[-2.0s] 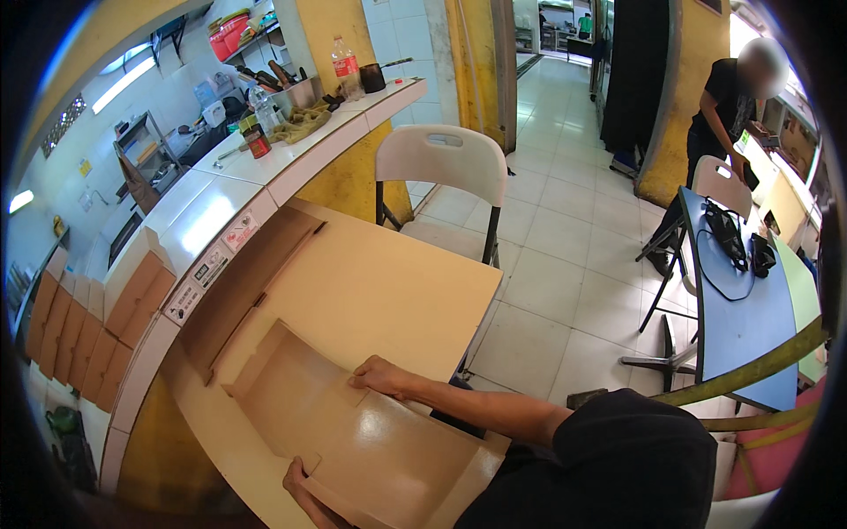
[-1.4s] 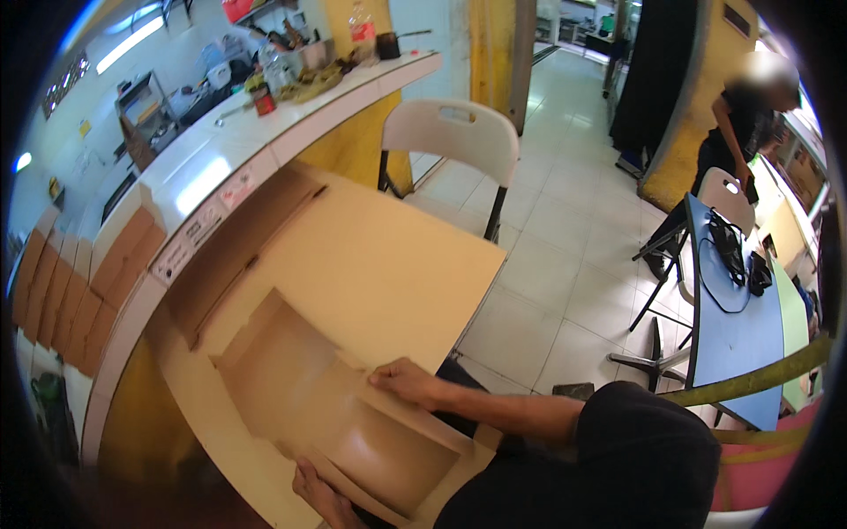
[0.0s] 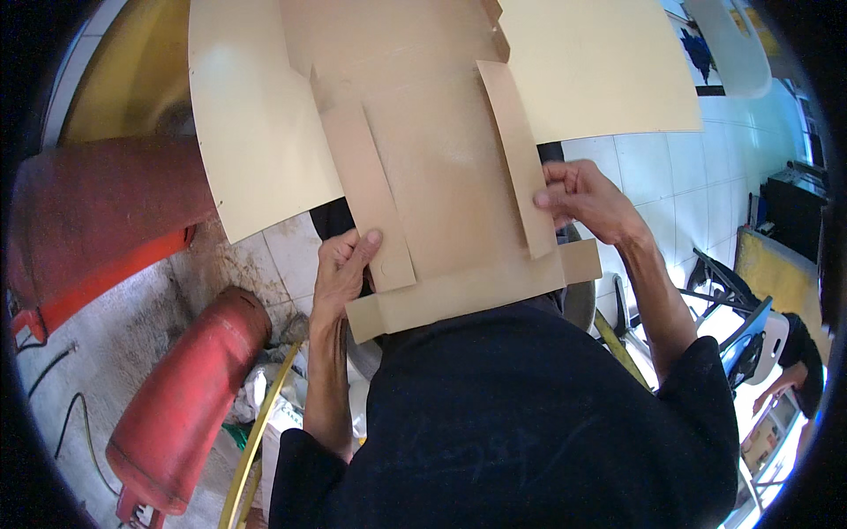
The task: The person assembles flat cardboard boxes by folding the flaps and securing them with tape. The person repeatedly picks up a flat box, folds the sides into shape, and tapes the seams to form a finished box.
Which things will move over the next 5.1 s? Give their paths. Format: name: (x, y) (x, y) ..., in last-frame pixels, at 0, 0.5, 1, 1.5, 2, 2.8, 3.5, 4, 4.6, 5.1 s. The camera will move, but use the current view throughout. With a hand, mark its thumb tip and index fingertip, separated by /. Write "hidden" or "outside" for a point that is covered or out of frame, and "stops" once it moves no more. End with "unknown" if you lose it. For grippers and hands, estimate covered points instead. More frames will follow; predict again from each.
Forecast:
brown cardboard pizza box: (421, 119) (420, 121) (425, 112) (422, 111) (426, 87) (665, 87) hidden hidden outside hidden
left hand: (375, 229)/(389, 242) (403, 267)/(408, 274) (378, 243)/(405, 247) (373, 236)/(392, 246) (404, 263)/(407, 290) (577, 195)/(555, 173) unknown
right hand: (530, 192)/(528, 196) (546, 232)/(529, 201) (545, 208)/(535, 186) (545, 229)/(530, 238) (547, 224)/(539, 217) (797, 255)/(804, 253) unknown

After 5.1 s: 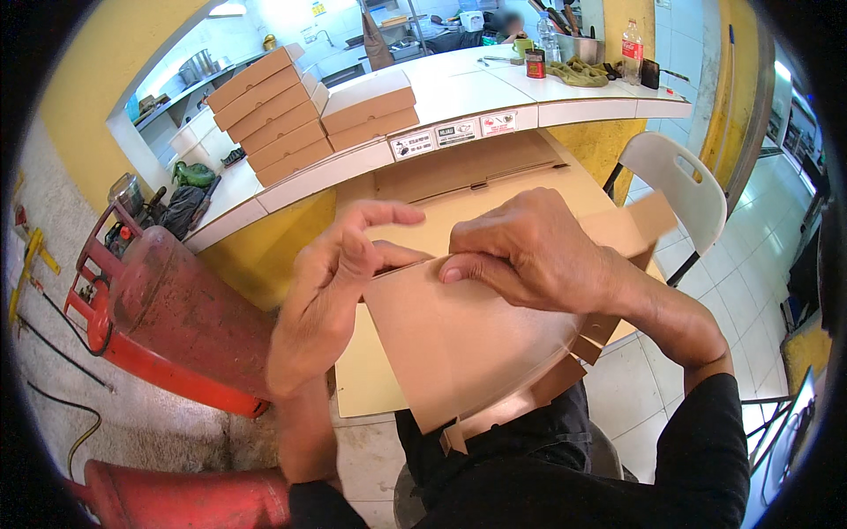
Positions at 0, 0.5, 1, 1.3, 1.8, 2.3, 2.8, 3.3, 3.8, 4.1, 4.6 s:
brown cardboard pizza box: (483, 341) (476, 382) (406, 310) (416, 306) (468, 336) (475, 333) (477, 328) (475, 322) (487, 320) stops
left hand: (420, 260)/(426, 257) (421, 366)/(394, 366) (215, 302)/(214, 310) (236, 322)/(249, 335) (378, 377)/(360, 355) (548, 371)/(543, 359) (583, 349)/(574, 348) (584, 348)/(569, 347) (583, 340)/(571, 342) stops
right hand: (454, 269)/(479, 261) (510, 361)/(493, 327) (658, 208)/(650, 203) (639, 254)/(640, 212) (608, 372)/(611, 347) (592, 355)/(595, 348) (590, 356)/(608, 330) (571, 354)/(583, 344) stops

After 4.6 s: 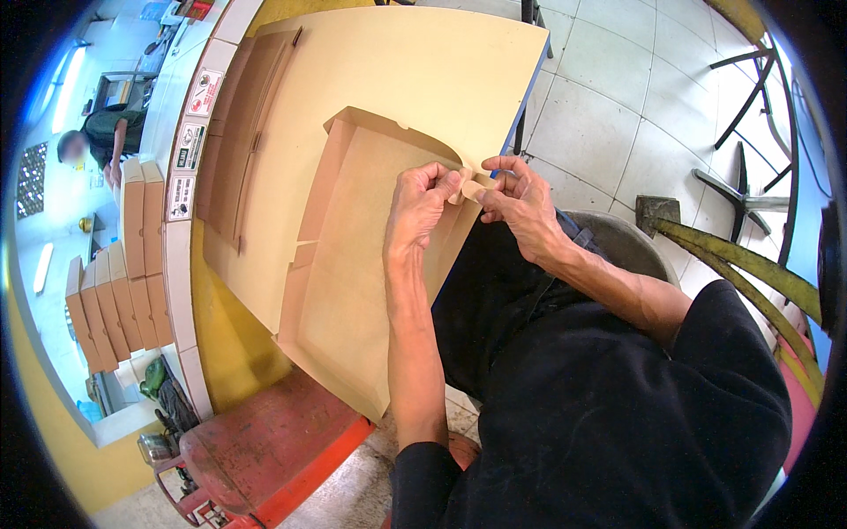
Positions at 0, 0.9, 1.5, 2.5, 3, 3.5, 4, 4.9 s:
brown cardboard pizza box: (360, 262) (360, 263) (394, 250) (337, 256) (329, 246) (329, 244) (326, 244) (344, 280)
left hand: (465, 171)/(459, 187) (463, 176)/(462, 185) (534, 282)/(537, 278) (470, 310)/(461, 316) (447, 313)/(442, 316) (441, 301)/(438, 306) (446, 295)/(441, 292) (449, 354)/(439, 354)
right hand: (479, 193)/(485, 168) (487, 161)/(495, 143) (526, 109)/(529, 85) (456, 267)/(451, 257) (459, 280)/(447, 267) (456, 291)/(442, 268) (457, 292)/(441, 266) (462, 277)/(441, 249)

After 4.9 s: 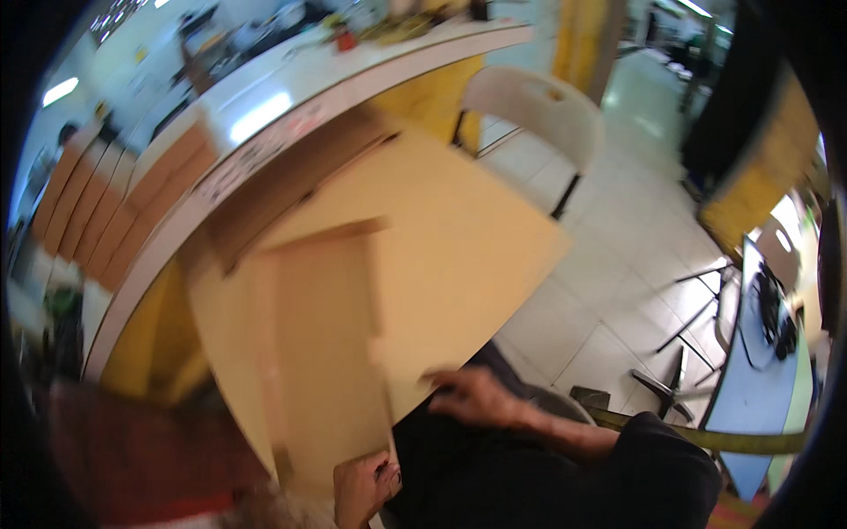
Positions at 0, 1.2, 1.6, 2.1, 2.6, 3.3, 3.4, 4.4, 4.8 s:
brown cardboard pizza box: (324, 364) (365, 338) (360, 332) (358, 326) (359, 325) (356, 330) (356, 332) (380, 349) (330, 332)
left hand: (397, 465)/(385, 463) (431, 393)/(422, 379) (473, 349)/(468, 339) (494, 327)/(478, 330) (492, 315)/(475, 317) (490, 323)/(480, 326) (489, 325)/(481, 328) (471, 425)/(485, 421) (445, 430)/(433, 416)
right hand: (435, 405)/(427, 377) (503, 337)/(494, 328) (505, 344)/(501, 308) (469, 340)/(493, 316) (487, 332)/(495, 317) (483, 328)/(492, 315) (483, 329)/(492, 316) (528, 298)/(536, 278) (456, 384)/(456, 365)

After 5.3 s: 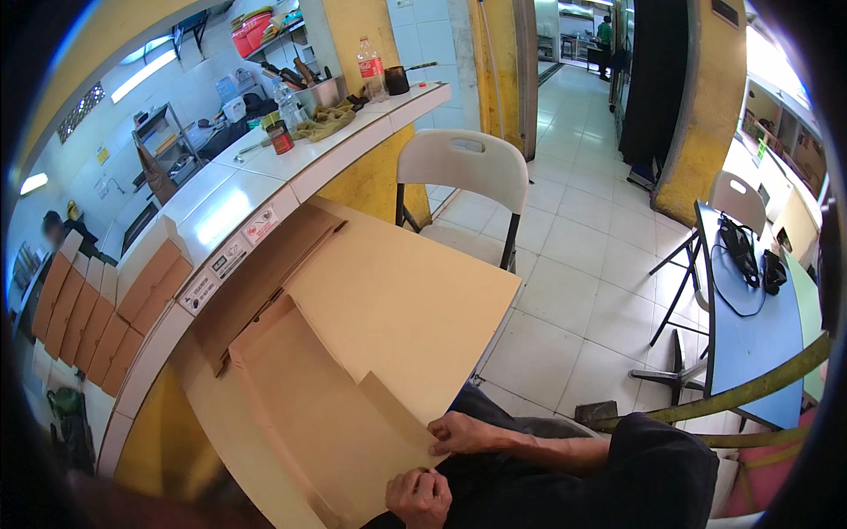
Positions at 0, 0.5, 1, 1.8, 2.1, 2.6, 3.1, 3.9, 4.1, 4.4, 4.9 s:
brown cardboard pizza box: (328, 410) (323, 407) (324, 404) (323, 402) (321, 402) (335, 413) (360, 428) (359, 433) (367, 437) (415, 470) (331, 402)
left hand: (438, 471)/(429, 467) (415, 466)/(410, 467) (408, 467)/(407, 473) (417, 458)/(406, 457) (419, 460)/(408, 456) (324, 471)/(305, 473) (332, 463)/(324, 455) (327, 458)/(337, 466) (342, 475)/(341, 477) (360, 495)/(352, 493) (328, 423)/(309, 421)
right hand: (432, 452)/(437, 444) (424, 461)/(422, 450) (422, 465)/(413, 449) (421, 461)/(413, 442) (419, 462)/(409, 440) (453, 424)/(446, 390) (395, 403)/(376, 367) (379, 381)/(384, 371) (398, 391)/(398, 380) (432, 411)/(416, 381) (367, 360)/(365, 351)

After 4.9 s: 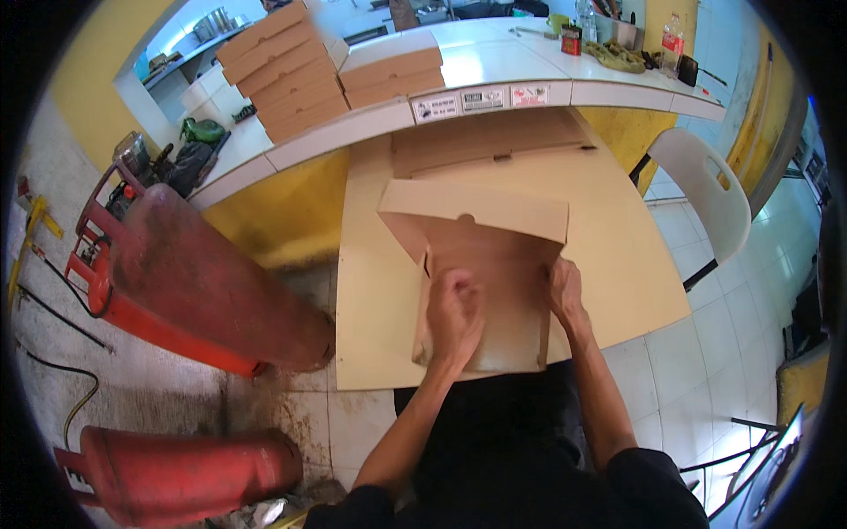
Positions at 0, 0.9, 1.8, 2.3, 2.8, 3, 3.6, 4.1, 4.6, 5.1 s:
brown cardboard pizza box: (483, 275) (439, 276) (444, 267) (459, 240) (451, 243) (447, 243) (449, 244) (446, 245) (450, 244) (442, 246)
left hand: (480, 288)/(465, 274) (494, 275)/(493, 275) (497, 277)/(499, 273) (487, 265)/(482, 251) (476, 268)/(479, 261) (473, 268)/(476, 259) (490, 270)/(482, 256) (485, 273)/(478, 259) (480, 269)/(480, 265) (480, 274)/(478, 268)
right hand: (539, 267)/(543, 258) (521, 282)/(521, 261) (519, 277)/(520, 264) (513, 277)/(516, 261) (513, 279)/(513, 263) (515, 278)/(514, 263) (508, 278)/(512, 262) (511, 281)/(515, 261) (516, 282)/(516, 259) (513, 293)/(521, 274)

